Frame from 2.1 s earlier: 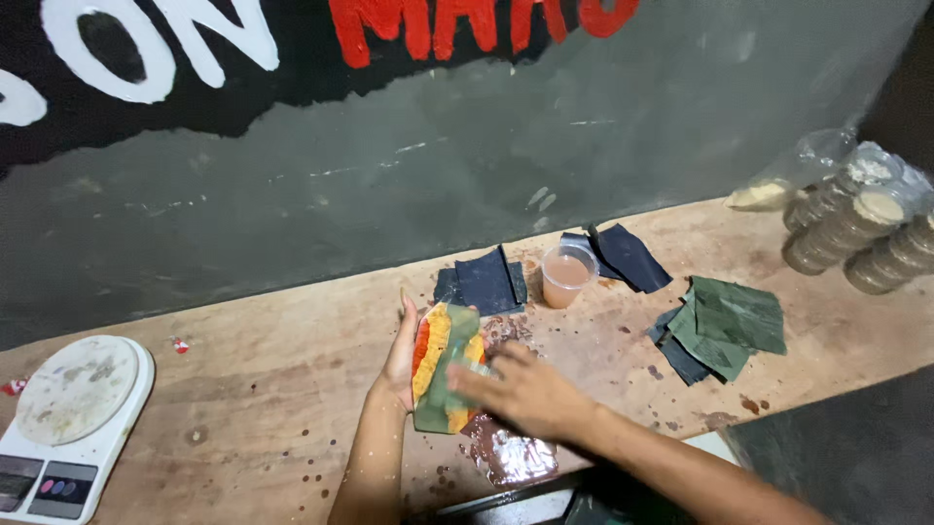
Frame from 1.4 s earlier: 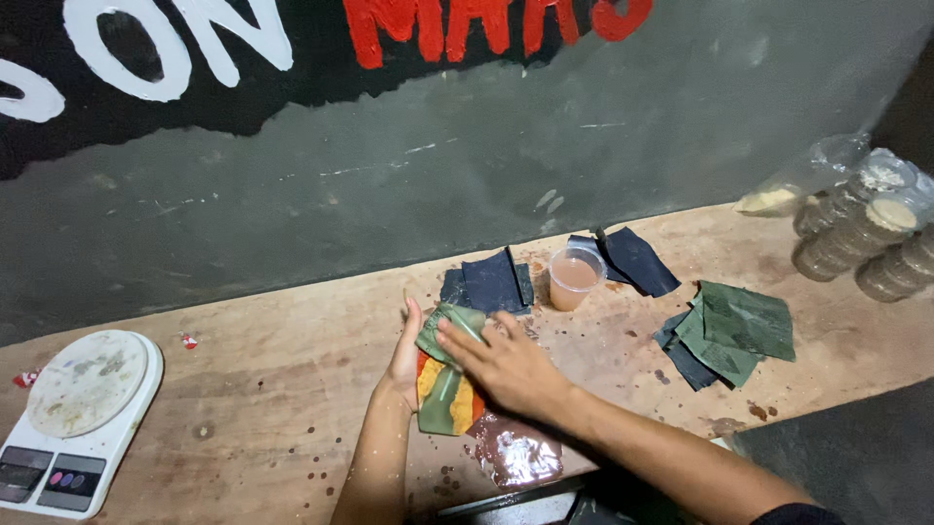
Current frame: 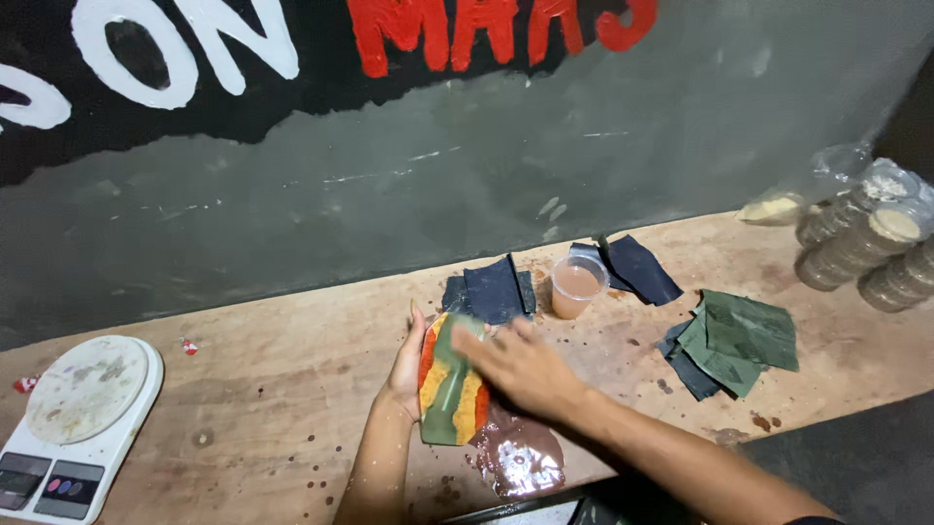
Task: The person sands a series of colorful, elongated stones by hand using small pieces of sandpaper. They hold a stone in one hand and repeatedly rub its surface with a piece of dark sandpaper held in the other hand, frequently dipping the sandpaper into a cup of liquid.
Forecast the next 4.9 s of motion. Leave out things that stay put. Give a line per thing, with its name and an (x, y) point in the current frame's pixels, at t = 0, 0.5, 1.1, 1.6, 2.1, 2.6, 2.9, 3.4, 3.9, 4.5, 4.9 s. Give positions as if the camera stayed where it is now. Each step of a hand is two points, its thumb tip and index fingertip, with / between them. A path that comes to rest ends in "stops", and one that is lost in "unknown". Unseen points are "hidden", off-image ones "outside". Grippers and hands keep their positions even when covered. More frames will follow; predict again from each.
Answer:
small folded green sandpaper piece: (461, 335) (446, 323) (440, 352) (445, 365) (432, 360) (461, 365) (474, 350) (475, 386) (462, 420) (454, 393) (442, 421)
left hand: (410, 303)/(467, 320) (405, 307)/(469, 318) (399, 307)/(442, 312) (406, 306)/(477, 324) (406, 306)/(484, 338) (405, 306)/(489, 329) (430, 307)/(473, 311) (435, 316)/(481, 329) (421, 307)/(474, 319) stops
right hand: (484, 363)/(460, 348) (470, 349)/(446, 322) (484, 383)/(432, 354) (481, 392)/(439, 365) (470, 387)/(424, 362) (494, 386)/(459, 364) (519, 383)/(472, 350) (515, 407)/(465, 386) (511, 418)/(451, 425) (520, 400)/(458, 388) (496, 420)/(437, 413)

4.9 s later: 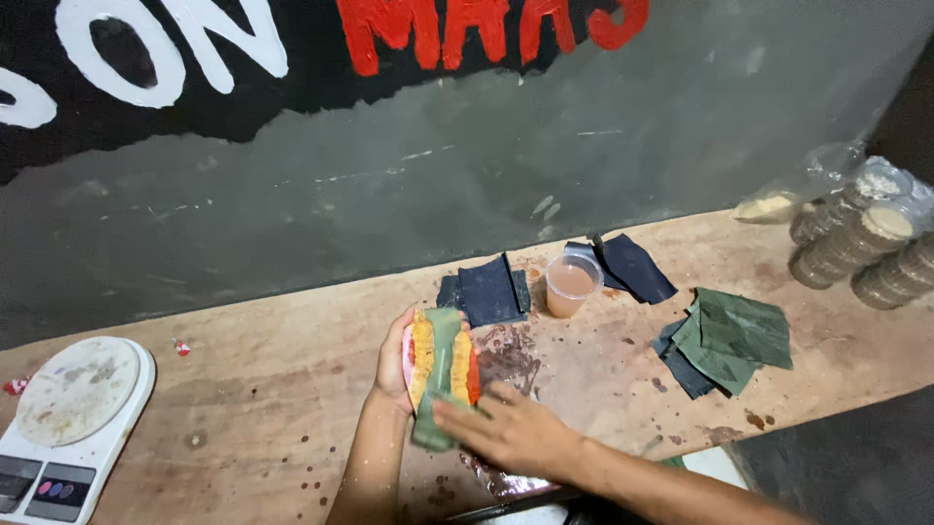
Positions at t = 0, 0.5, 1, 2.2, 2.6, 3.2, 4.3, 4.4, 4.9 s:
small folded green sandpaper piece: (438, 421) (448, 392) (447, 369) (450, 409) (465, 392) (466, 388) (421, 422) (425, 357) (430, 314)
left hand: (415, 308)/(467, 318) (412, 308)/(463, 315) (412, 307)/(459, 317) (414, 307)/(460, 316) (412, 306)/(459, 315) (407, 307)/(455, 312) (388, 302)/(391, 308) (392, 302)/(449, 313) (395, 306)/(453, 307)
right hand: (492, 420)/(433, 413) (497, 411)/(438, 389) (501, 396)/(446, 366) (502, 407)/(439, 404) (511, 407)/(460, 397) (510, 407)/(462, 389) (458, 413)/(416, 418) (455, 364)/(425, 354) (463, 336)/(425, 312)

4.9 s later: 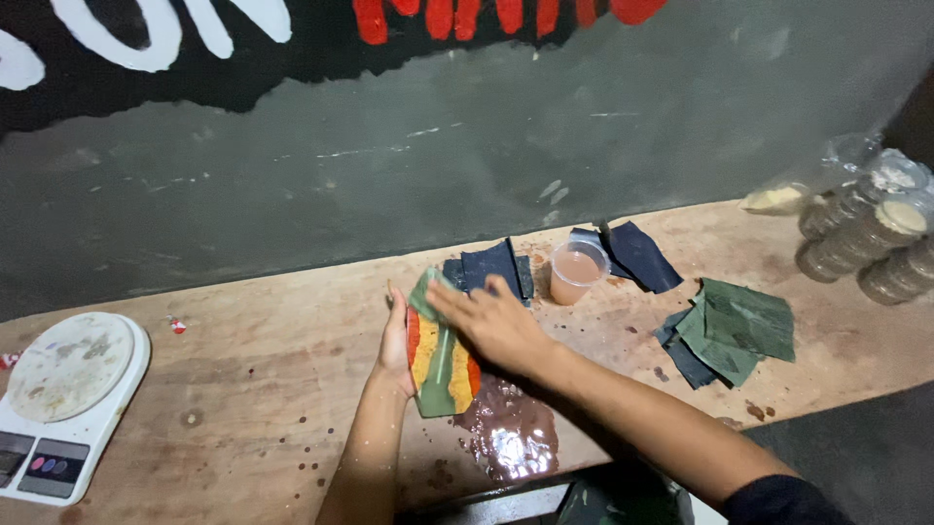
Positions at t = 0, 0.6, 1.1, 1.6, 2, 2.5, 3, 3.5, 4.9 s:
small folded green sandpaper piece: (432, 296) (430, 308) (430, 346) (437, 355) (430, 387) (446, 353) (465, 331) (458, 340) (458, 329)
left hand: (397, 287)/(455, 289) (384, 285)/(447, 294) (396, 275)/(467, 300) (397, 281)/(452, 290) (404, 282)/(468, 299) (405, 280)/(469, 292) (403, 281)/(472, 297) (416, 290)/(462, 297) (416, 290)/(458, 292)
right hand: (466, 319)/(428, 293) (462, 340)/(419, 303) (481, 371)/(425, 351) (494, 377)/(429, 356) (488, 390)/(427, 386) (481, 371)/(440, 353) (506, 355)/(460, 323) (510, 362)/(460, 340) (495, 361)/(453, 331)

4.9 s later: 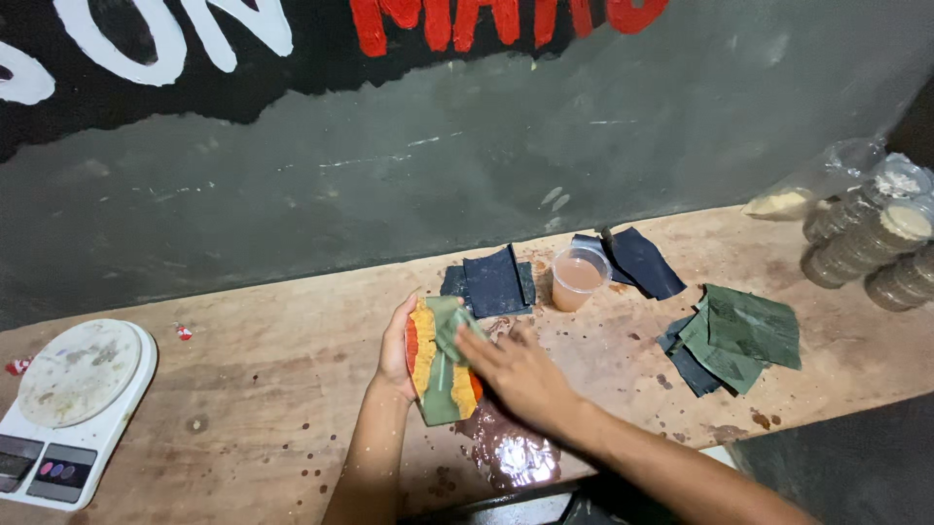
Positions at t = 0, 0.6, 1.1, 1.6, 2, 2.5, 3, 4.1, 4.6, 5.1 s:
small folded green sandpaper piece: (460, 335) (439, 412) (437, 411) (443, 389) (440, 399) (433, 405) (431, 429) (457, 353) (465, 353) (471, 367)
right hand: (497, 367)/(455, 337) (477, 419)/(436, 409) (486, 419)/(436, 413) (487, 397)/(438, 375) (483, 411)/(431, 398) (492, 398)/(423, 404) (465, 425)/(430, 428) (501, 381)/(457, 350) (506, 386)/(465, 356) (530, 400)/(466, 370)

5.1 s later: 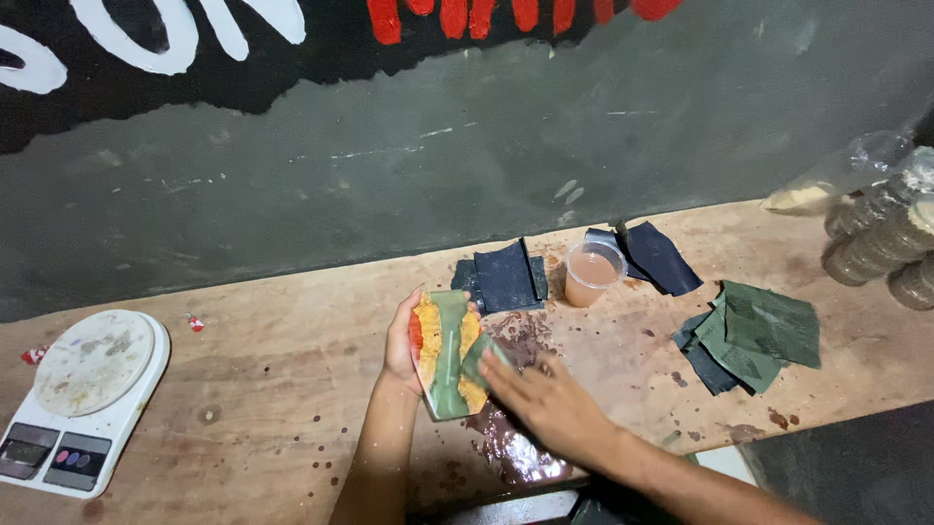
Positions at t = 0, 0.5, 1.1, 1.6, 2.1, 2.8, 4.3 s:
small folded green sandpaper piece: (483, 362) (467, 389) (461, 354) (460, 368) (452, 354) (430, 404) (433, 326)
left hand: (420, 289)/(470, 296) (415, 286)/(465, 292) (415, 287)/(462, 291) (417, 288)/(462, 295) (420, 288)/(462, 296) (406, 285)/(404, 275) (401, 288)/(461, 295)
right hand: (542, 395)/(477, 364) (528, 407)/(471, 387) (535, 386)/(472, 350) (504, 395)/(454, 360) (499, 377)/(456, 353) (487, 383)/(429, 398) (476, 346)/(430, 327)

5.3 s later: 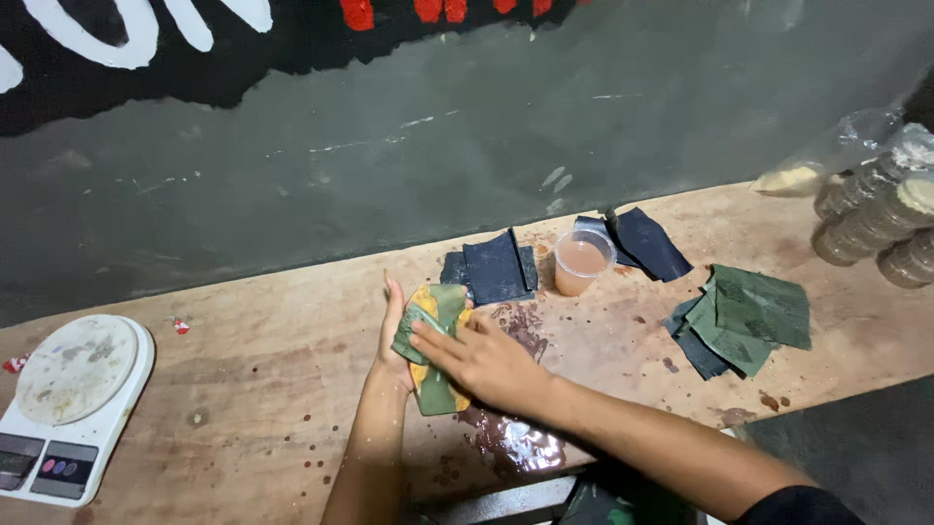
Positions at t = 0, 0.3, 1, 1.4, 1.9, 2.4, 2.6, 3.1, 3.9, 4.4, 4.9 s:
small folded green sandpaper piece: (414, 334) (441, 286) (420, 369) (431, 313) (433, 319) (442, 374) (459, 323) (469, 321) (460, 374) (462, 364) (458, 341)
left hand: (392, 304)/(448, 309) (395, 282)/(459, 283) (388, 277)/(465, 285) (385, 289)/(425, 290) (403, 282)/(459, 290) (408, 277)/(466, 292) (403, 282)/(463, 293) (420, 285)/(464, 292) (416, 284)/(463, 291) stops
right hand: (457, 357)/(413, 338) (471, 322)/(436, 291) (461, 387)/(415, 370) (467, 352)/(425, 319) (468, 355)/(425, 326) (483, 392)/(437, 377) (506, 349)/(461, 323) (519, 357)/(472, 320) (512, 389)/(443, 374) (517, 379)/(446, 362) (516, 366)/(452, 345)

